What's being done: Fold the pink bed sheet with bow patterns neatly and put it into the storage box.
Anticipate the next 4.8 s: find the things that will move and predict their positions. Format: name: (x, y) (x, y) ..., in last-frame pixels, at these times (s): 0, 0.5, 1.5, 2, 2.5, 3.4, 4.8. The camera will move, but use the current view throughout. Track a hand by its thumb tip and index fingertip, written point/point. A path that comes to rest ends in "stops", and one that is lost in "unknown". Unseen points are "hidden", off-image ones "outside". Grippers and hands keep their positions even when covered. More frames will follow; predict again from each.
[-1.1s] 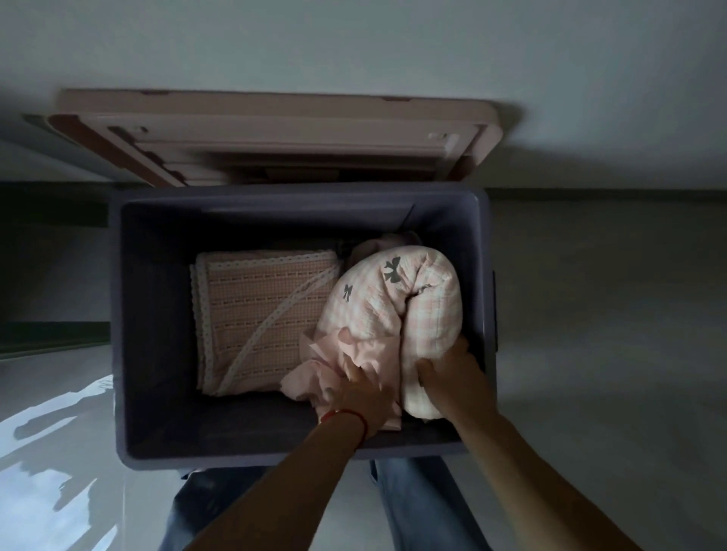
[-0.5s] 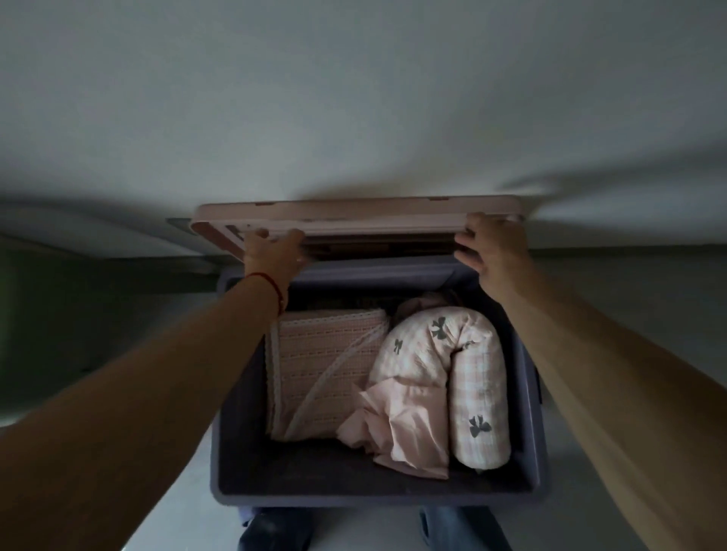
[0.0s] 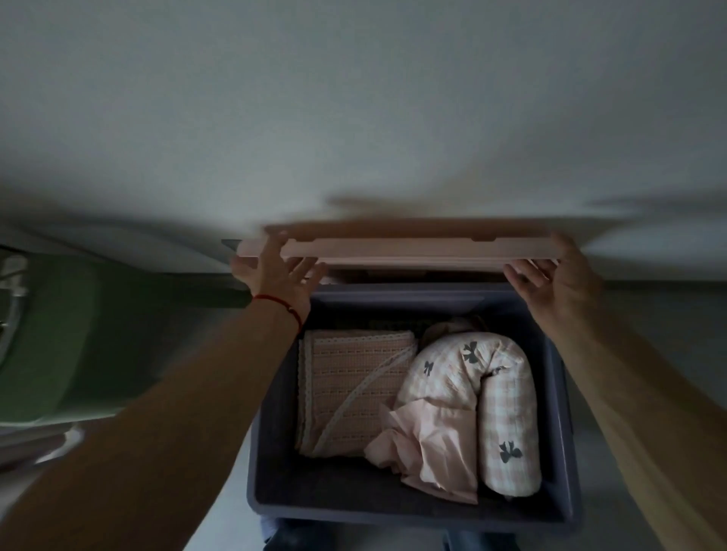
pink storage box lid: (403, 255) (399, 318) (403, 388) (404, 390) (399, 381) stops
left hand: (293, 235)/(271, 244) (231, 330)/(203, 350) (281, 406)/(261, 409) (282, 372)/(272, 374) (280, 374)/(250, 345) (438, 425)/(434, 358) (260, 372)/(247, 369)
right hand: (548, 230)/(534, 240) (646, 333)/(634, 337) (544, 422)/(572, 423) (539, 384)/(547, 391) (538, 388)/(577, 397) (550, 398)/(576, 383) (310, 421)/(295, 359)

